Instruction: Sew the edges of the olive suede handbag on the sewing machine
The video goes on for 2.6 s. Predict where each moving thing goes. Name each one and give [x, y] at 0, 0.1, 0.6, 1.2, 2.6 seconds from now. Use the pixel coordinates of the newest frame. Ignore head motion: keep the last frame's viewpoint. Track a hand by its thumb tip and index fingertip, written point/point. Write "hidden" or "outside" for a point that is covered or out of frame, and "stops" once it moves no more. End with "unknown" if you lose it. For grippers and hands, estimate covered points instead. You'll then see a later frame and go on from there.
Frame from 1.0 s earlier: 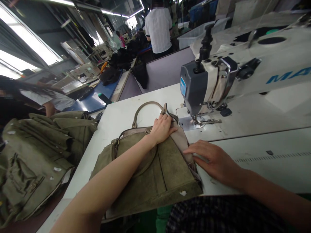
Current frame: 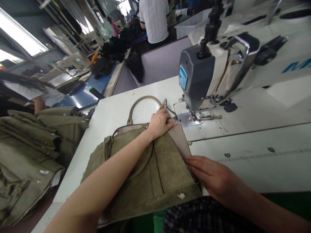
olive suede handbag: [144, 166] [143, 166] [143, 167] [154, 156] [160, 146]
left hand: [176, 124]/[170, 122] [176, 124]/[170, 121] [174, 123]/[172, 121] [180, 114]/[177, 112] [184, 110]/[185, 106]
right hand: [203, 169]/[186, 167] [202, 171]/[185, 167] [189, 196]/[183, 181] [205, 176]/[196, 179] [214, 166]/[205, 172]

